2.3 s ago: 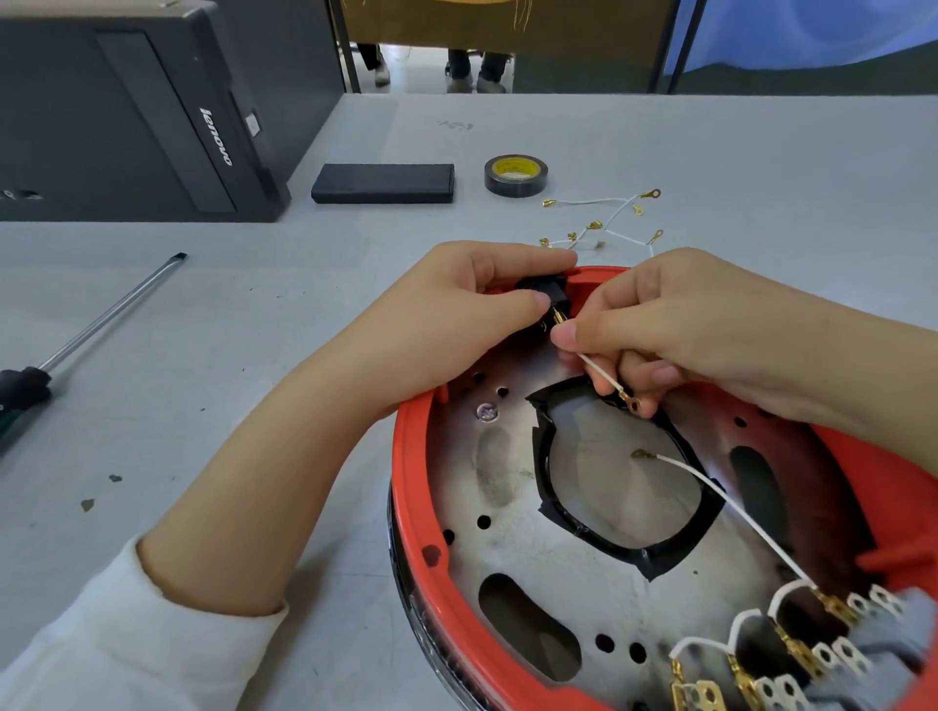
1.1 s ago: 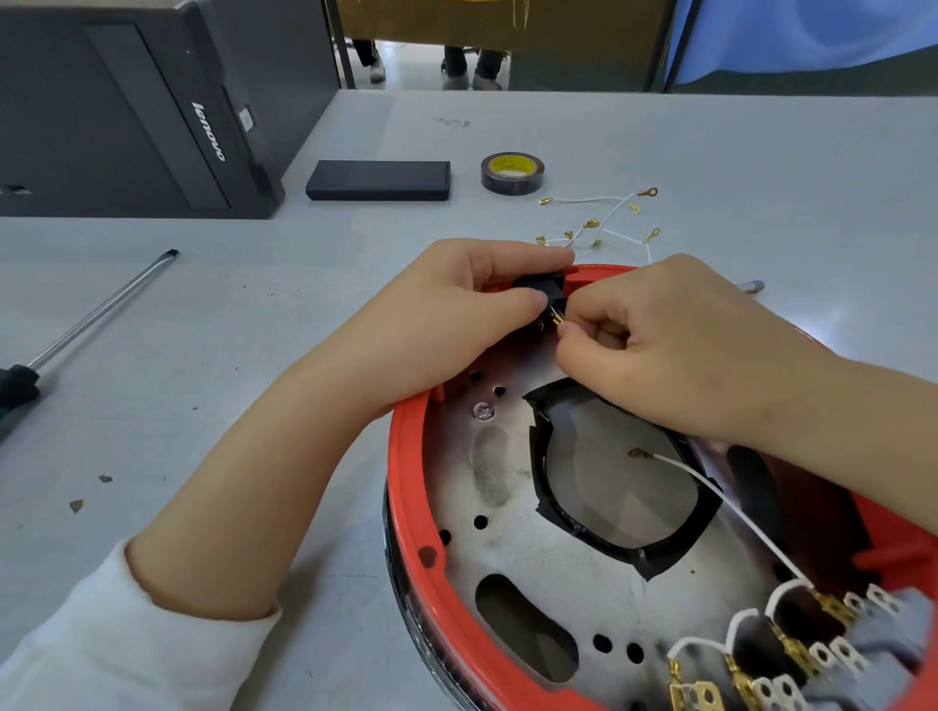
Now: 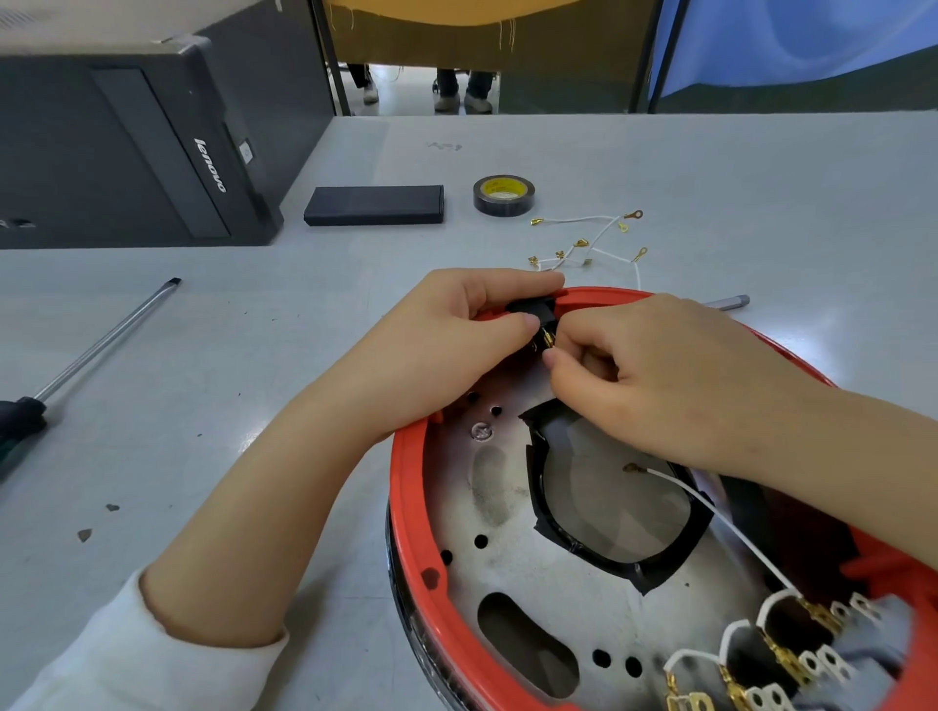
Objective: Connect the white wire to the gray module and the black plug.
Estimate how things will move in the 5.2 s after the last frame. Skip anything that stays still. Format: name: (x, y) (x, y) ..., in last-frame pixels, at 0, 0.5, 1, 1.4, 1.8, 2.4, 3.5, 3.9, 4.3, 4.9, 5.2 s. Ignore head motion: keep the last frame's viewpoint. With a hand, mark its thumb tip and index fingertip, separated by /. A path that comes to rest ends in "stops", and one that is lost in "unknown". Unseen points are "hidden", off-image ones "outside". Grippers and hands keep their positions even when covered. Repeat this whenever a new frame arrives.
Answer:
short white wire with brass terminals: (550, 340) (547, 337) (547, 336) (546, 334) (546, 333) (591, 397) stops
bent white wire with three brass terminals: (582, 243) (582, 243) (582, 243) (582, 243) (582, 243) (582, 243) (591, 238) (592, 234) (592, 234) (590, 234) (601, 229)
left hand: (526, 321)/(573, 281) (525, 328)/(567, 287) (520, 332)/(562, 290) (521, 331)/(565, 288) (518, 331)/(562, 290) (523, 340)/(573, 306) (520, 340)/(575, 310) (520, 340)/(575, 308) (519, 340)/(573, 305) (523, 338)/(577, 304) (521, 338)/(562, 287)
right hand: (550, 358)/(594, 385) (550, 343)/(603, 378) (540, 341)/(593, 377) (539, 338)/(592, 376) (545, 346)/(603, 373) (597, 286)/(637, 335) (610, 282)/(604, 278) (598, 288)/(593, 272) (619, 316)/(641, 326) (649, 238)/(629, 248) (654, 216)/(618, 226)

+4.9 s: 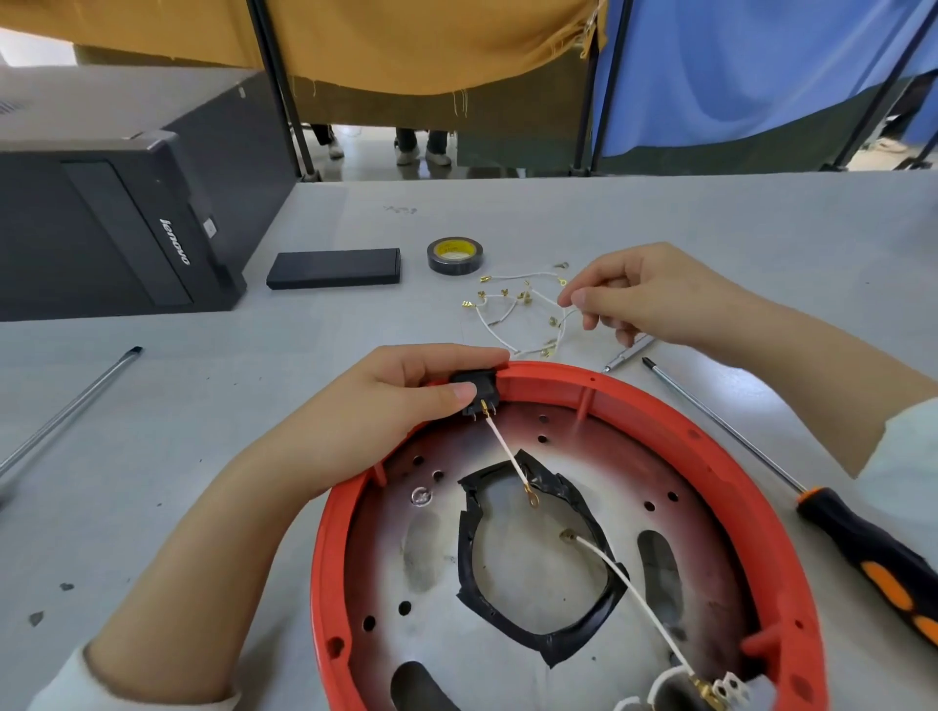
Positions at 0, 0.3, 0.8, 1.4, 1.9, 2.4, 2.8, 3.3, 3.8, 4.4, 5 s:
long white wire with brass terminals: hidden hidden hidden hidden hidden hidden (532, 347) (516, 303) (503, 328) (522, 300) (604, 449)
bent white wire with three brass terminals: (525, 296) (530, 295) (490, 314) (481, 304) (538, 287) (523, 297) stops
left hand: (467, 393)/(512, 361) (466, 393)/(499, 346) (481, 348)/(490, 337) (451, 313)/(471, 292) (478, 363)/(497, 332) (478, 364)/(506, 361) (478, 362)/(504, 359) (461, 365)/(490, 346) (457, 343)/(452, 319) (468, 352)/(461, 344) (460, 358)/(492, 344)
right hand: (575, 297)/(558, 307) (573, 282)/(543, 292) (516, 325)/(499, 332) (561, 328)/(544, 326) (602, 287)/(586, 298) (536, 321)/(530, 312) (548, 362)/(542, 359) (572, 307)/(576, 308) (568, 309)/(572, 308) (584, 268)/(565, 259) (494, 376)/(488, 393)

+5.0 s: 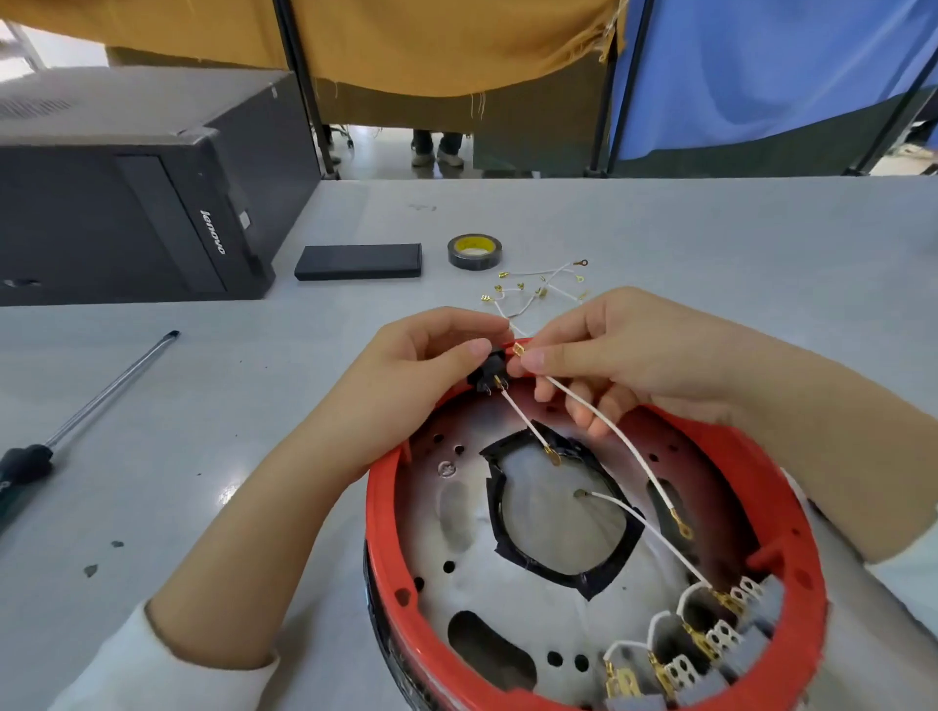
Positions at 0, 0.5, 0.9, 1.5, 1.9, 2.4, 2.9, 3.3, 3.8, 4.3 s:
long white wire with brass terminals: (619, 432) (619, 465) (616, 467) (615, 473) (616, 470) (614, 463) (608, 462) (589, 475) (590, 469) (578, 482)
right hand: (515, 362)/(509, 379) (513, 394)/(516, 418) (516, 397)/(513, 417) (520, 404)/(507, 424) (519, 395)/(502, 394) (516, 393)/(507, 400) (514, 391)/(502, 400) (504, 398)/(510, 424) (510, 382)/(529, 419) (509, 381)/(527, 413)

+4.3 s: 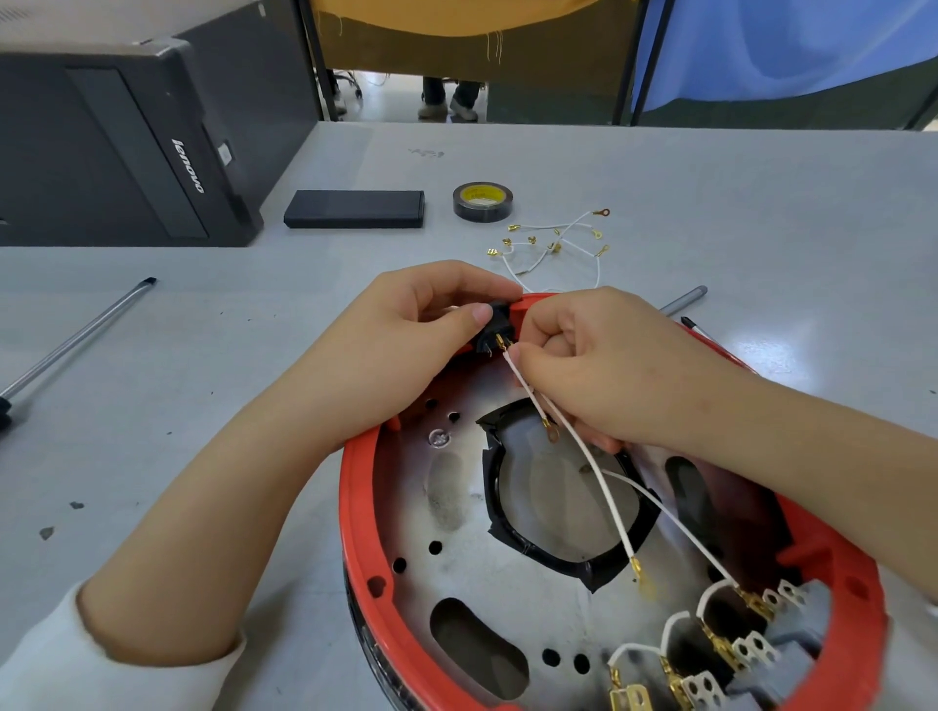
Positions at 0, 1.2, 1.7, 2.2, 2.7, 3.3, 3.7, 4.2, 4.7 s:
long white wire with brass terminals: (589, 457) (639, 458) (611, 397) (617, 386) (626, 408) (576, 379) (573, 374) stops
left hand: (489, 303)/(533, 297) (482, 307)/(529, 309) (517, 298)/(535, 262) (511, 275)/(504, 283) (522, 269)/(520, 285) (482, 308)/(527, 293) stops
right hand: (516, 341)/(534, 378) (526, 348)/(564, 379) (532, 284)/(528, 329) (515, 305)/(487, 338) (529, 300)/(519, 349) (523, 355)/(546, 387) (517, 350)/(548, 376) stops

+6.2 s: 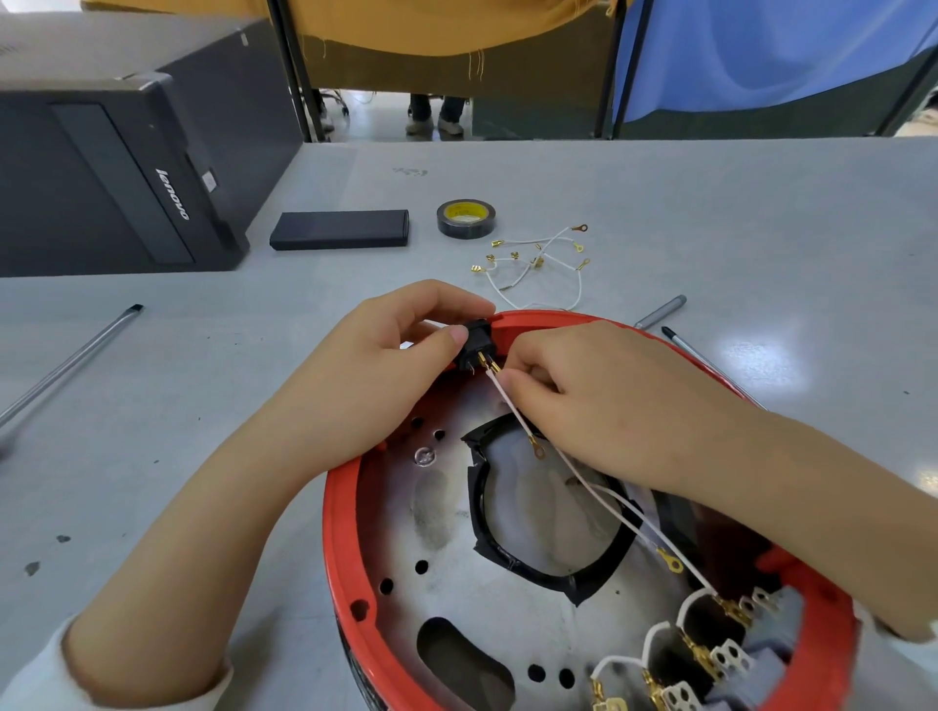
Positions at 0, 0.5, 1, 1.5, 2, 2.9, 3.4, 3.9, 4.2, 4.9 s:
long white wire with brass terminals: (583, 481) (578, 482) (505, 333) (494, 365) (494, 364) hidden hidden (493, 363) (634, 493) (593, 487)
right hand: (495, 363)/(528, 399) (497, 365)/(528, 392) (497, 329)/(517, 360) (492, 360)/(504, 377) (497, 359)/(502, 377) (489, 367)/(518, 394) (502, 391)/(521, 384) (488, 363)/(515, 401) (494, 368)/(522, 407) (492, 364)/(533, 390)

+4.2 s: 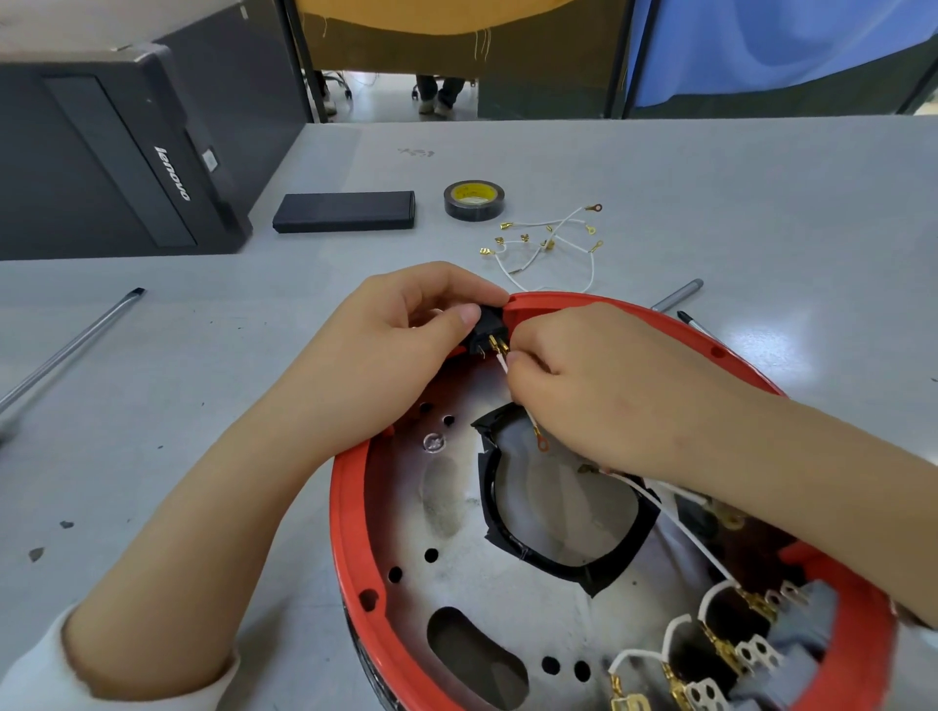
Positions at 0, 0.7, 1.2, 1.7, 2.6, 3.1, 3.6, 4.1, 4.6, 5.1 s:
long white wire with brass terminals: (654, 482) (611, 476) (606, 491) (600, 490) (575, 440) (577, 450) (580, 455) (598, 436) (579, 439) (583, 457)
right hand: (507, 352)/(536, 393) (505, 348)/(549, 375) (497, 347)/(538, 384) (502, 355)/(530, 388) (518, 364)/(503, 391) (505, 355)/(512, 405) (513, 377)/(505, 394) (504, 358)/(503, 387) (507, 366)/(497, 388) (509, 361)/(495, 400)

